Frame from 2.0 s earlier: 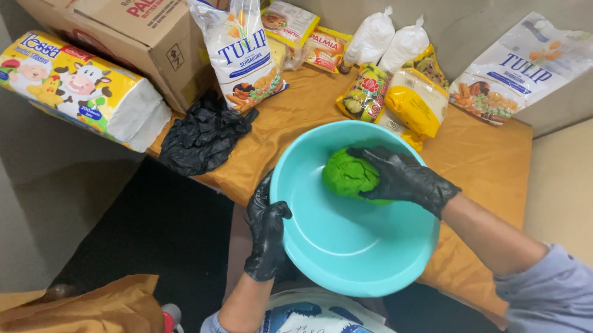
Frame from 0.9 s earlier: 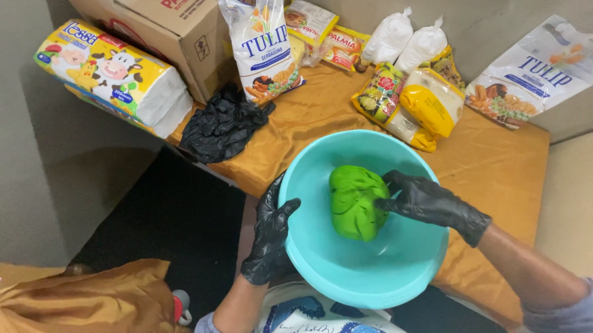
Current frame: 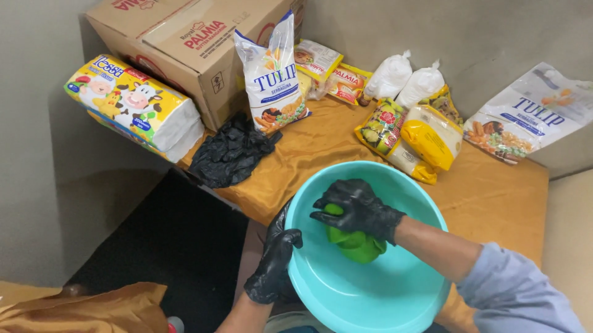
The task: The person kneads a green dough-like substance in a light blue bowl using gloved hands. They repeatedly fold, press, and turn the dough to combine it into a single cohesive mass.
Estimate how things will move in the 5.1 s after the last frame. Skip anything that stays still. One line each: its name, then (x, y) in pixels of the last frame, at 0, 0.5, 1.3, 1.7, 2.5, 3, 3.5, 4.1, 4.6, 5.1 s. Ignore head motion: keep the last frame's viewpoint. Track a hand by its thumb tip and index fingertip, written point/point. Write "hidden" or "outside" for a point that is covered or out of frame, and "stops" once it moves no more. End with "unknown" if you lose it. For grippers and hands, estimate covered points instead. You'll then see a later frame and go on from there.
green dough: (354, 234) (368, 235) (345, 217) (375, 252) (350, 247) (389, 256) (353, 249) (359, 223) (360, 254) (335, 231)
light blue plastic bowl: (368, 250) (375, 250) (376, 249) (381, 256) (380, 252) (371, 249) (378, 249) (368, 244) (379, 248) (374, 242)
left hand: (301, 236)/(303, 197) (305, 236)/(299, 202) (305, 232)/(304, 198) (311, 243)/(310, 204) (315, 229)/(311, 199) (301, 237)/(297, 198) (299, 231)/(310, 233) (309, 220)/(307, 178) (308, 228)/(310, 196) (310, 207)/(311, 188)
right hand: (310, 215)/(318, 207) (378, 287)/(359, 221) (340, 221)/(349, 189) (383, 284)/(373, 233) (324, 240)/(322, 213) (394, 287)/(389, 221) (336, 251)/(320, 231) (369, 239)/(378, 211) (369, 294)/(339, 245) (311, 255)/(311, 222)

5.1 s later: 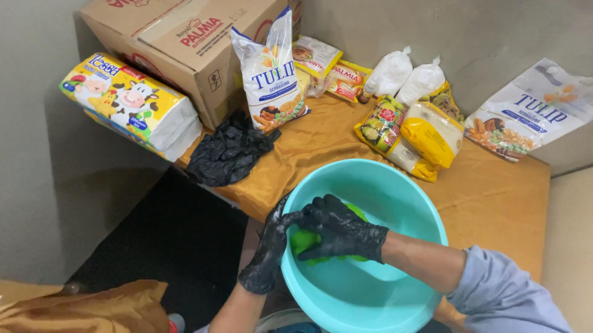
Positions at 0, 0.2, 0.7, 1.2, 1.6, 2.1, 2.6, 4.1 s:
green dough: (326, 235) (330, 227) (345, 243) (322, 230) (360, 227) (339, 235) (340, 206) (380, 251)
light blue plastic bowl: (365, 247) (363, 248) (365, 254) (361, 247) (360, 253) (368, 259) (361, 248) (366, 252)
left hand: (301, 211)/(302, 192) (304, 210)/(298, 188) (300, 219)/(297, 189) (307, 216)/(300, 184) (302, 220)/(297, 188) (309, 225)/(312, 194) (293, 218)/(298, 186) (296, 227)/(301, 190)
right hand: (302, 259)/(303, 225) (320, 240)/(329, 206) (356, 291)/(344, 218) (310, 245)/(306, 200) (365, 259)/(367, 204) (318, 242)/(316, 216) (335, 214)/(343, 178) (411, 280)/(369, 224)

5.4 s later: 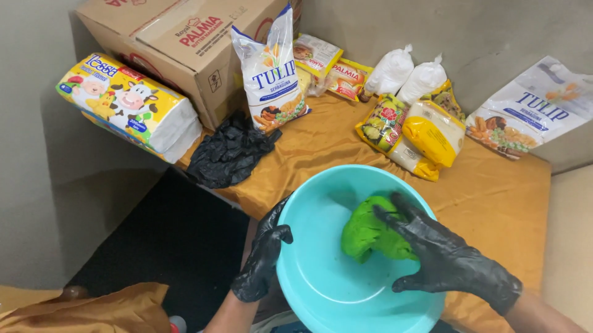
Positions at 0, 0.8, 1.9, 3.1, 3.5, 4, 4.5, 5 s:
green dough: (375, 230) (355, 216) (344, 231) (352, 258) (316, 234) (374, 261) (354, 254) (350, 215)
light blue plastic bowl: (360, 253) (362, 255) (360, 257) (369, 261) (361, 252) (367, 264) (375, 263) (362, 252)
left hand: (290, 235)/(298, 196) (298, 228)/(298, 186) (302, 228)/(299, 191) (300, 234)/(303, 207) (293, 205)/(298, 189) (298, 232)/(302, 200) (312, 229)/(316, 201) (304, 213)/(298, 189)
right hand: (391, 292)/(380, 212) (311, 261)/(310, 217) (324, 244)/(328, 188) (336, 288)/(317, 264) (299, 243)/(300, 217) (384, 306)/(388, 225) (318, 277)/(321, 247) (347, 218)/(357, 195)

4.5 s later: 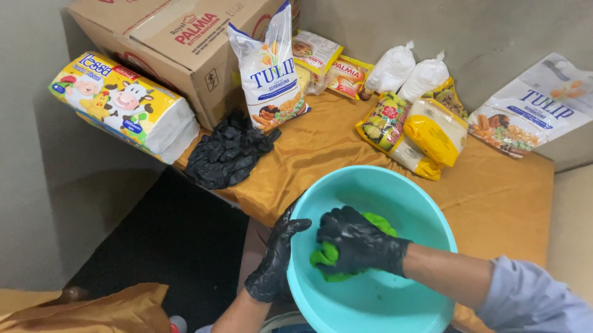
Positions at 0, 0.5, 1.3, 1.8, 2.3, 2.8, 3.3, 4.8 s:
green dough: (352, 245) (348, 207) (340, 221) (331, 252) (387, 211) (374, 234) (338, 223) (355, 230)
light blue plastic bowl: (372, 253) (360, 243) (368, 252) (367, 251) (361, 230) (366, 234) (366, 229) (359, 235)
left hand: (310, 221)/(314, 193) (301, 205)/(296, 182) (299, 228)/(307, 194) (294, 227)/(302, 188) (298, 212)/(299, 174) (303, 210)/(304, 174) (301, 208)/(301, 173) (295, 212)/(293, 175)
right hand: (317, 269)/(319, 239) (344, 209)/(355, 186) (329, 251)/(300, 230) (333, 293)/(308, 287) (401, 236)/(408, 195) (383, 280)/(361, 236) (319, 261)/(299, 229) (339, 230)/(333, 198)

